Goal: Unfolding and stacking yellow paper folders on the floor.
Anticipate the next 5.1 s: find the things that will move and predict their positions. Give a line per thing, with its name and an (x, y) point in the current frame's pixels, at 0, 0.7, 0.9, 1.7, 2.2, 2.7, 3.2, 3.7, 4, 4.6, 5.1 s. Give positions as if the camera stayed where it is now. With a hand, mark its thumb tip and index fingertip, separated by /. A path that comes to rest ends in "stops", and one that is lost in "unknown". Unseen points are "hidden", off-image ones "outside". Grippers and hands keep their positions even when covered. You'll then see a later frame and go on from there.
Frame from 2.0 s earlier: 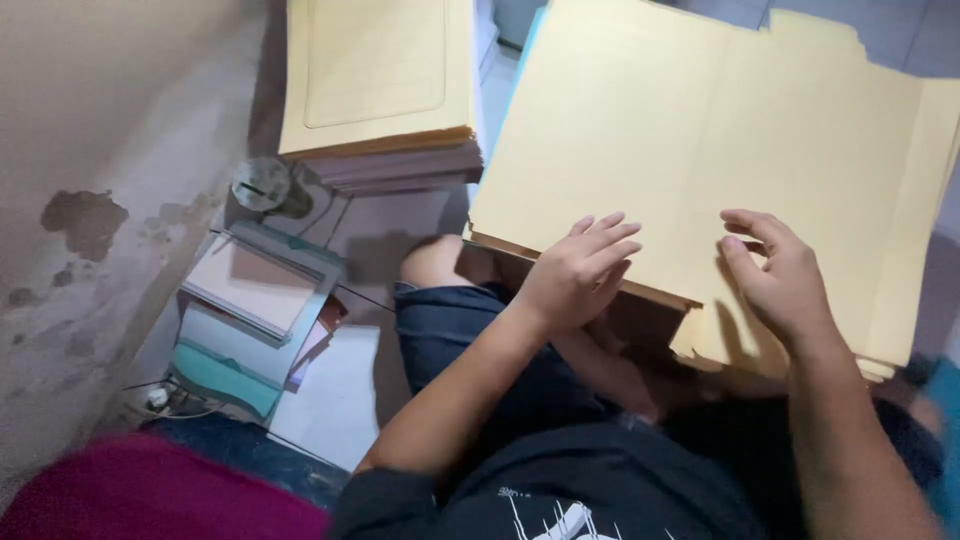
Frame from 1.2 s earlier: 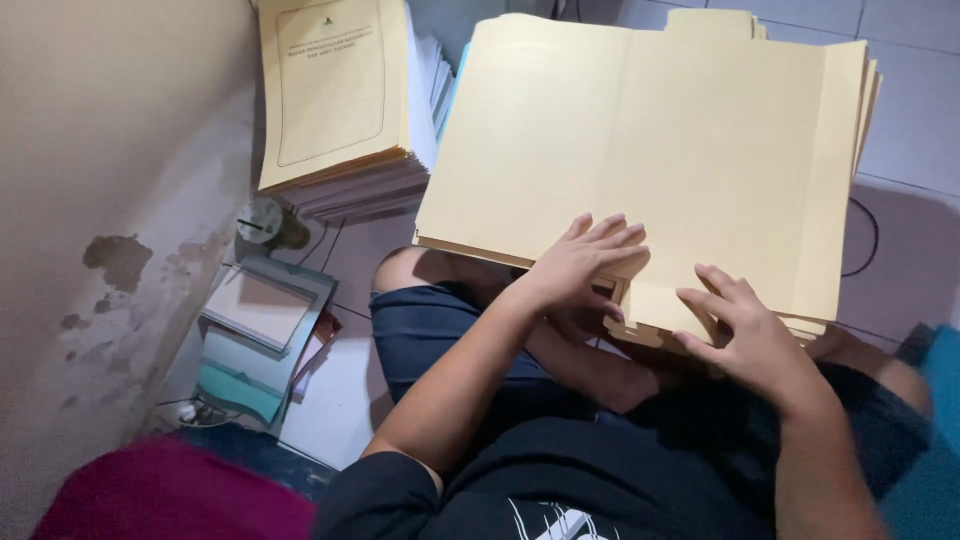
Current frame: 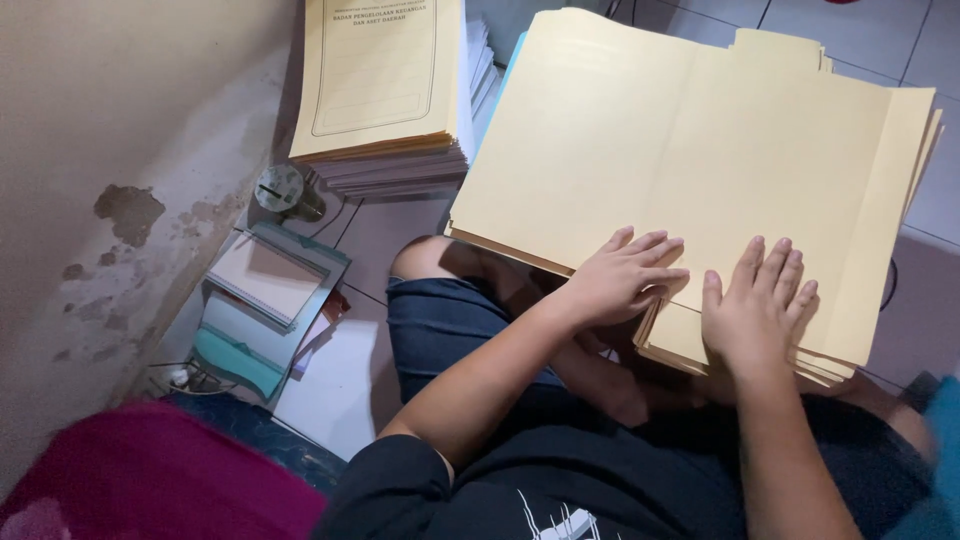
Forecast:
yellow paper folder: (687, 180) (687, 180) (680, 177) (690, 178) (686, 177) (687, 179) (641, 165) (693, 205) (683, 165) (549, 166) (538, 153)
left hand: (668, 292)/(685, 277) (659, 273)/(680, 238) (694, 263)/(696, 222) (682, 256)/(700, 213) (721, 330)/(734, 293) (712, 303)/(739, 295) (697, 314)/(713, 287) (611, 272)/(633, 254) (619, 235)/(625, 241) (365, 145)/(380, 148) (659, 296)/(661, 250)
right hand: (713, 273)/(762, 241) (733, 258)/(782, 227) (690, 256)/(721, 219) (694, 252)/(725, 214) (825, 286)/(866, 260) (894, 341)/(898, 324) (755, 294)/(794, 262) (884, 369)/(881, 290) (787, 323)/(784, 263) (728, 282)/(720, 215) (707, 268)/(721, 202)

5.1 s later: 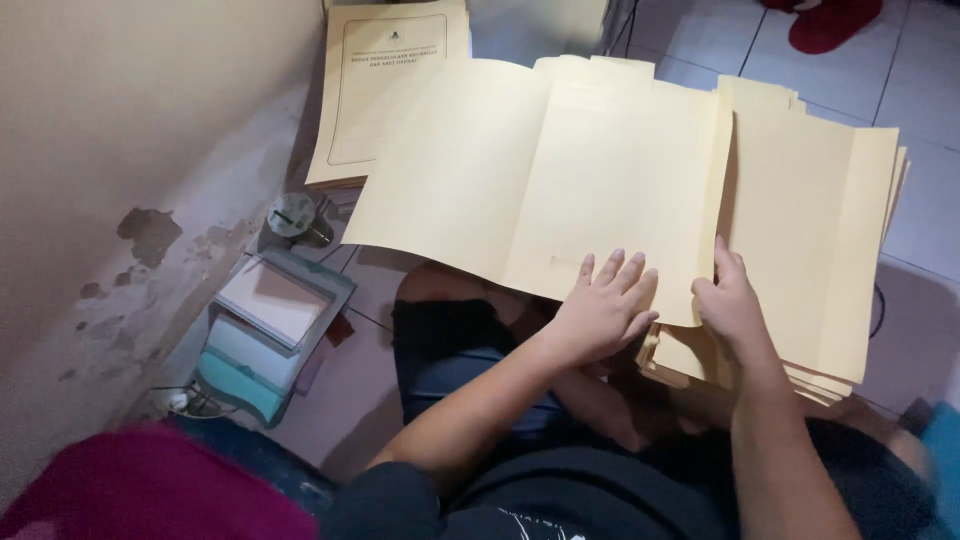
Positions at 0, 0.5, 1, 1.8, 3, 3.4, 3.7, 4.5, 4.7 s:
yellow paper folder: (540, 183) (528, 182) (528, 172) (529, 173) (529, 174) (525, 178) (527, 174) (513, 164) (572, 183)
left hand: (656, 318)/(656, 274) (676, 292)/(676, 249) (665, 281)/(669, 239) (668, 279)/(670, 236) (664, 284)/(668, 243) (664, 283)/(667, 237) (688, 302)/(668, 233) (626, 276)/(652, 265) (652, 331)/(675, 318)
right hand: (700, 290)/(711, 229) (676, 264)/(684, 227) (675, 242)/(689, 206) (676, 243)/(693, 204) (668, 271)/(683, 231) (688, 142)/(703, 110) (686, 147)/(702, 113) (818, 298)/(779, 283) (827, 296)/(807, 275)

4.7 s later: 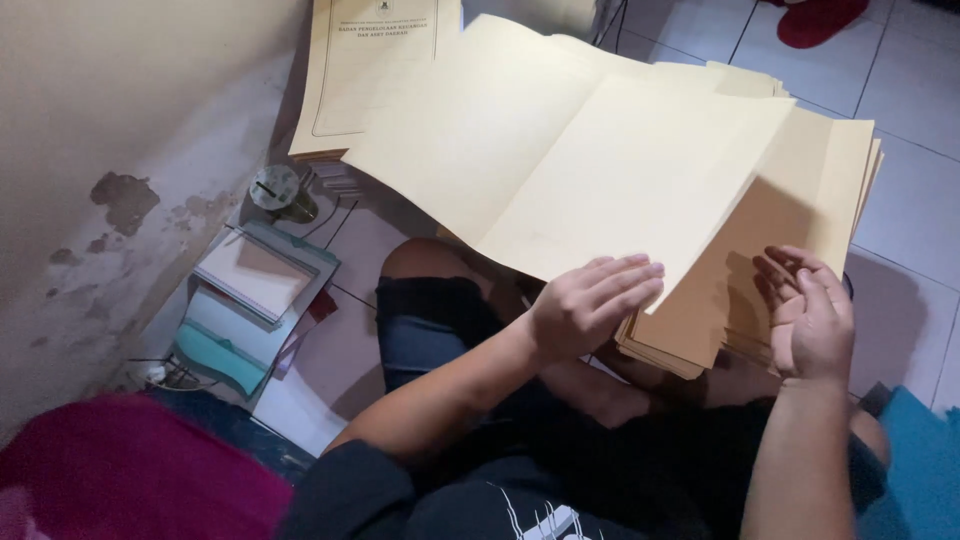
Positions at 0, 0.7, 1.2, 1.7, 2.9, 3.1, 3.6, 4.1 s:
yellow paper folder: (562, 150) (697, 190) (643, 192) stops
left hand: (636, 297)/(659, 284) (520, 137)/(524, 144) (552, 154)/(516, 110) (606, 196)/(584, 153) (580, 163)/(544, 120) (580, 159)/(540, 120) (579, 161)/(548, 129) (578, 156)/(544, 122)
right hand: (803, 274)/(786, 253) (824, 249)/(843, 240) (746, 222)/(765, 190) (679, 222)/(710, 187) (725, 189)/(755, 156) (726, 243)/(765, 207) (606, 176)/(645, 150) (701, 153)/(731, 121)

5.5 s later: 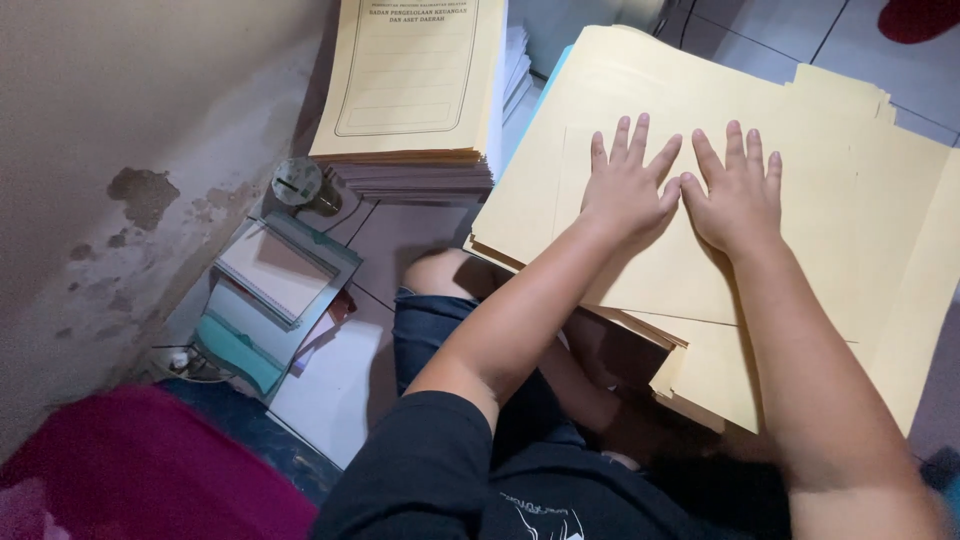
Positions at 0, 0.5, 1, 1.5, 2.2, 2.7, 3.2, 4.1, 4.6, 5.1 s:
yellow paper folder: (698, 233) (712, 245) (702, 244) (706, 234) (708, 256) (707, 242) (699, 244) (668, 199) (366, 62) (363, 47)
left hand: (680, 178)/(679, 134) (629, 202)/(598, 152) (623, 206)/(585, 152) (643, 169)/(640, 131) (679, 303)/(672, 248) (666, 190)/(666, 147) (646, 295)/(646, 236) (511, 238)/(531, 239) (339, 107)/(319, 81) (352, 150)/(323, 111)
right hand: (683, 174)/(696, 134) (800, 229)/(859, 193) (795, 273)/(856, 235) (687, 174)/(705, 138) (684, 300)/(724, 259) (664, 173)/(684, 140) (791, 245)/(835, 218) (754, 249)/(750, 258) (466, 81)/(452, 32) (468, 98)/(496, 61)

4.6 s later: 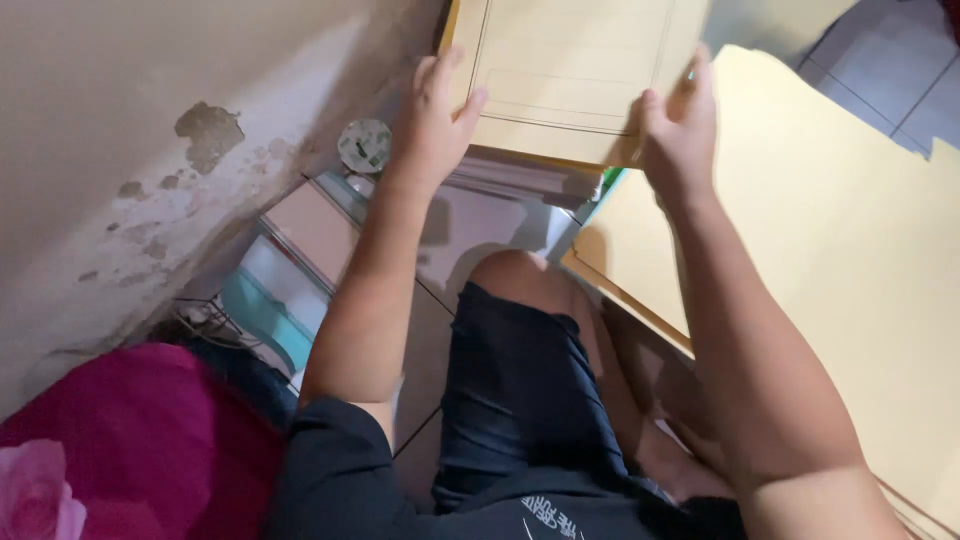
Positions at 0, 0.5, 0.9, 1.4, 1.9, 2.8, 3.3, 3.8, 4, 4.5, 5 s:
yellow paper folder: (578, 60) (533, 32) (540, 32) (576, 78) stops
yellow paper folder: (833, 285) (833, 285) (833, 285) (833, 285) (816, 295) (813, 284) (817, 288) (818, 288) (822, 290) (814, 282) (810, 275)
left hand: (480, 89)/(464, 54) (472, 136)/(438, 82) (468, 138)/(431, 78) (789, 423)/(814, 392) (739, 439)/(805, 389) (729, 434)/(799, 387) (741, 440)/(801, 391) (754, 446)/(805, 392) (763, 456)/(801, 399) (783, 397)/(804, 387) (769, 379)/(804, 373)
right hand: (651, 97)/(659, 41) (598, 101)/(636, 66) (599, 109)/(643, 69) (812, 459)/(829, 414) (792, 486)/(829, 427) (780, 477)/(817, 426) (808, 467)/(808, 441) (766, 467)/(799, 422) (817, 466)/(811, 449) (815, 406)/(858, 374) (825, 386)/(879, 363)

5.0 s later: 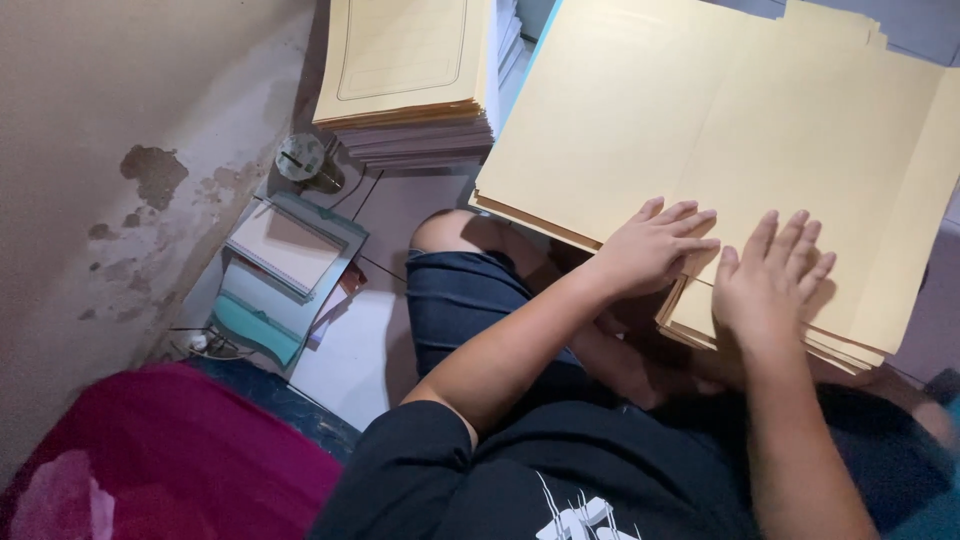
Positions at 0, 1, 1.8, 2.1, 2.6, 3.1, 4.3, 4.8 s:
yellow paper folder: (713, 158) (730, 155) (725, 140) (654, 126) (607, 115) (573, 103) (569, 109) (567, 114)
left hand: (687, 259)/(717, 244) (681, 254)/(714, 247) (740, 250)/(759, 246) (729, 238)/(720, 251) (645, 253)/(672, 234) (679, 274)/(702, 236) (668, 271)/(697, 246) (659, 274)/(695, 243)
right hand: (729, 247)/(777, 214) (759, 243)/(801, 208) (889, 312)/(934, 295) (832, 300)/(885, 281) (764, 245)/(759, 220) (713, 217)/(734, 180) (713, 194)/(740, 159) (750, 61)/(776, 22)

